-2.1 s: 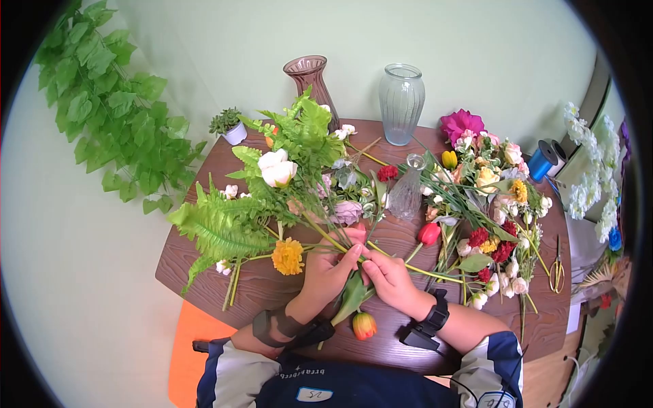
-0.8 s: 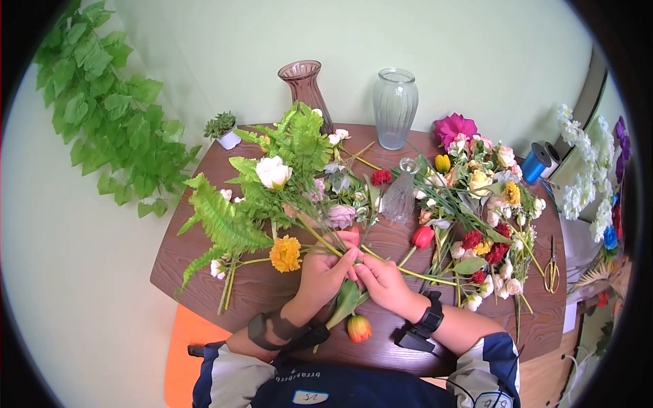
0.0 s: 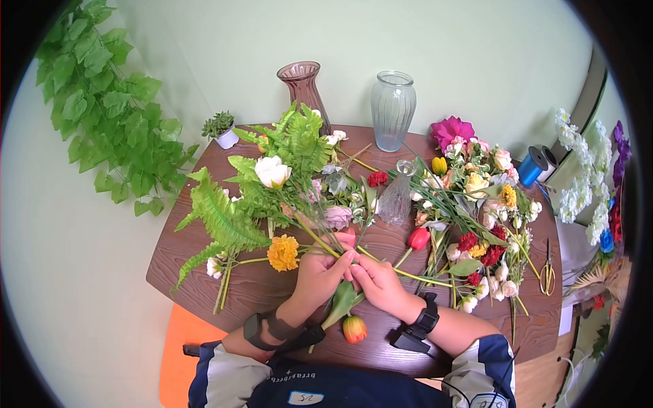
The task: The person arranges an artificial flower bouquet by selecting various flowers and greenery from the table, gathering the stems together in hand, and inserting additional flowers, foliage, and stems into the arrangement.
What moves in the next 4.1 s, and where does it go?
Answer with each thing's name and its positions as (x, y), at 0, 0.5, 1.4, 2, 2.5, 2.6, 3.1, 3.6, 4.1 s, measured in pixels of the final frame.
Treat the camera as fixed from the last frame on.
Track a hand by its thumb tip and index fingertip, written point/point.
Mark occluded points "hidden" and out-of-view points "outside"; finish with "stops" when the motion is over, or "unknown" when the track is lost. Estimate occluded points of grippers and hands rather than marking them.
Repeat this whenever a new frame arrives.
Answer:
bunch of ferns with white and yellow flowers: (273, 199) (274, 199) (281, 192) (285, 189) (288, 189) (285, 189) (223, 218) (256, 162) (296, 154)
left hand: (350, 253)/(350, 237) (350, 253)/(350, 238) (354, 258)/(362, 243) (356, 257)/(361, 241) (356, 257)/(360, 242) (356, 257)/(361, 241) (331, 250)/(351, 263) (296, 227)/(320, 226) (309, 225)/(328, 223)
right hand: (352, 268)/(349, 270) (352, 268)/(350, 270) (357, 269)/(348, 247) (355, 269)/(343, 252) (356, 270)/(346, 252) (356, 272)/(346, 259) (351, 280)/(346, 271) (371, 278)/(354, 251) (374, 279)/(365, 263)

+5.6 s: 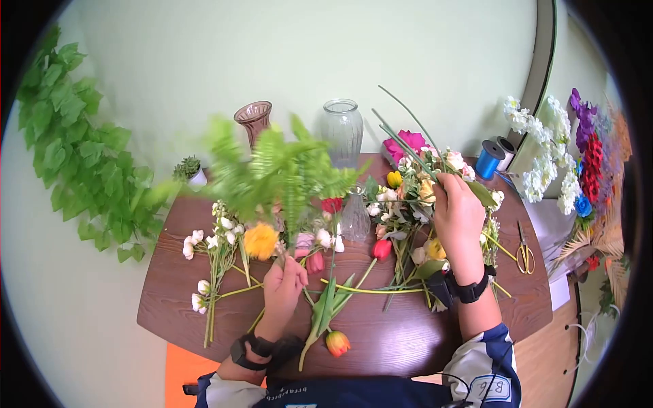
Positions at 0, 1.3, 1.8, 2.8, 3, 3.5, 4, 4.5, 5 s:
bunch of ferns with white and yellow flowers: (286, 194) (308, 205) (321, 209) stops
bunch of red flowers with leaves: (444, 184) (401, 255) (407, 257) (489, 187) (447, 203) (418, 210) (408, 209) (435, 201) (470, 210)
left hand: (285, 258)/(301, 252) (290, 263)/(305, 260) (304, 269)/(310, 260) (342, 294)/(340, 293) (339, 291)/(337, 289) (320, 273)/(323, 274) (297, 260)/(300, 247) stops
right hand: (440, 186)/(442, 181) (380, 258)/(369, 248) (388, 248)/(379, 244) (472, 189)/(471, 210) (440, 211)/(457, 223) (428, 238)/(437, 233) (427, 227)/(432, 224) (446, 216)/(455, 214) (479, 210)/(467, 188)

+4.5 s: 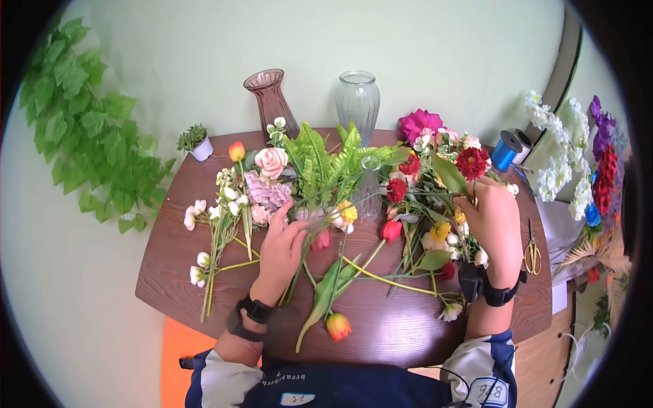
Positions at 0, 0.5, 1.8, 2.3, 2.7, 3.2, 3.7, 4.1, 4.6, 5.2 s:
bunch of red flowers with leaves: (454, 186) (493, 199) (536, 214) (518, 206) (516, 201) (507, 212) (444, 211) (451, 214) (448, 205) (443, 194)
left hand: (302, 233)/(306, 223) (304, 233)/(306, 225) (301, 226)/(304, 206) (300, 226)/(303, 214) (275, 222)/(283, 215) (299, 238)/(315, 234) (352, 281)/(369, 273) (360, 289)/(357, 284) (343, 270)/(348, 276) (356, 284)/(360, 284)
right hand: (463, 202)/(474, 202) (501, 201)/(493, 175) (554, 215)/(526, 163) (536, 196)/(499, 159) (527, 188)/(492, 157) (540, 207)/(520, 156) (436, 218)/(438, 171) (448, 216)/(449, 167) (405, 219)/(464, 177) (431, 194)/(411, 223)

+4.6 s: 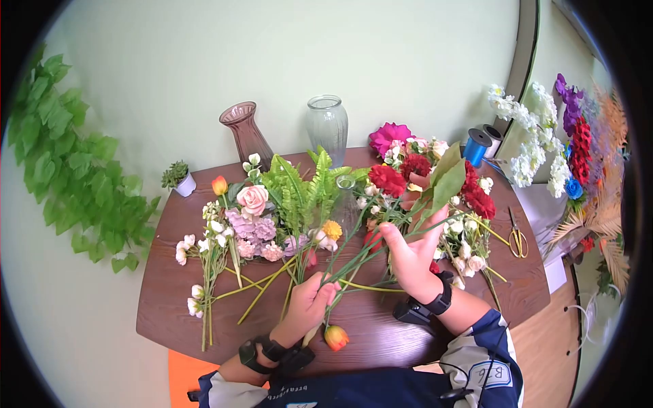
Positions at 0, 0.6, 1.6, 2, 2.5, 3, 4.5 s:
bunch of red flowers with leaves: (418, 209) (413, 200) (437, 254) (371, 269) (265, 291) (246, 288) (250, 303)
left hand: (330, 283)/(336, 289) (345, 295)/(349, 295) (308, 267)/(339, 271) (318, 297)/(343, 279) (295, 275)/(330, 276) (258, 262)/(293, 265) (308, 273)/(314, 273)
right hand: (378, 228)/(427, 181) (399, 202)/(384, 230) (345, 263)/(346, 284) (339, 289)/(329, 289) (330, 301)/(330, 289) (349, 256)/(342, 244) (344, 268)/(333, 249)

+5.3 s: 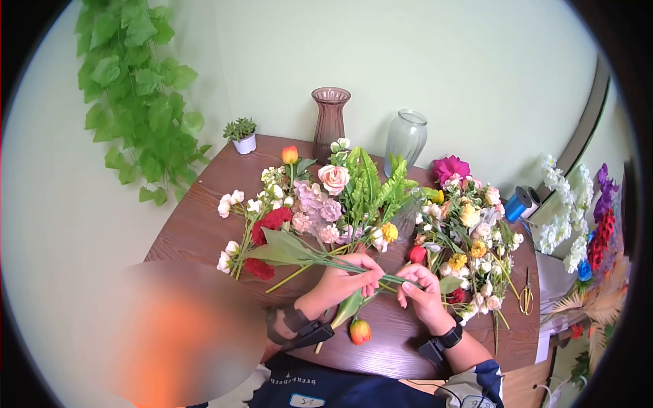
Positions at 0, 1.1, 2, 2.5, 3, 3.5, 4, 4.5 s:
bunch of red flowers with leaves: (296, 251) (315, 227) (313, 225) (314, 235) (311, 230) (320, 225) stops
right hand: (405, 283)/(399, 277) (389, 289)/(386, 290) (393, 288)/(384, 287) (388, 296)/(384, 289) (389, 290)/(380, 290) (391, 286)/(382, 289) (388, 291)/(380, 282) (386, 292)/(379, 282)

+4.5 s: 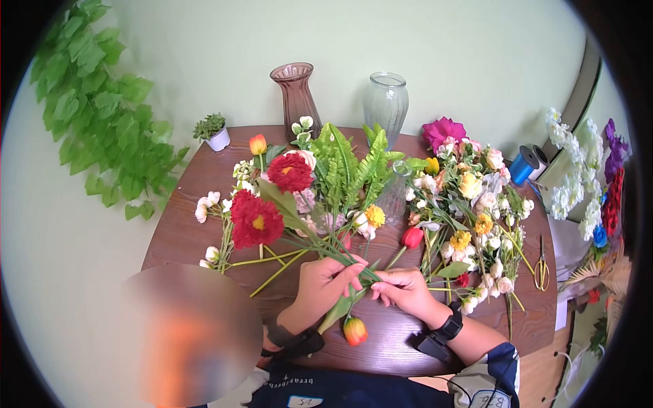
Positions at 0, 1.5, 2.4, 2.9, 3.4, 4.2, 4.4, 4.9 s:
bunch of red flowers with leaves: (291, 219) (289, 243) (286, 238) (293, 235) (290, 240) (271, 246) (270, 243) (267, 217)
left hand: (357, 266)/(363, 263) (354, 281)/(354, 284) (350, 271)/(348, 279) (348, 267)/(358, 270) (350, 273)/(358, 270) (345, 273)/(353, 274) (356, 282)/(359, 282) (326, 266)/(329, 286)
right hand: (375, 287)/(366, 277) (367, 295)/(367, 288) (369, 294)/(369, 285) (374, 285)/(371, 283) (378, 282)/(371, 282) (376, 291)/(371, 281) (375, 293)/(366, 285) (382, 282)/(390, 262)

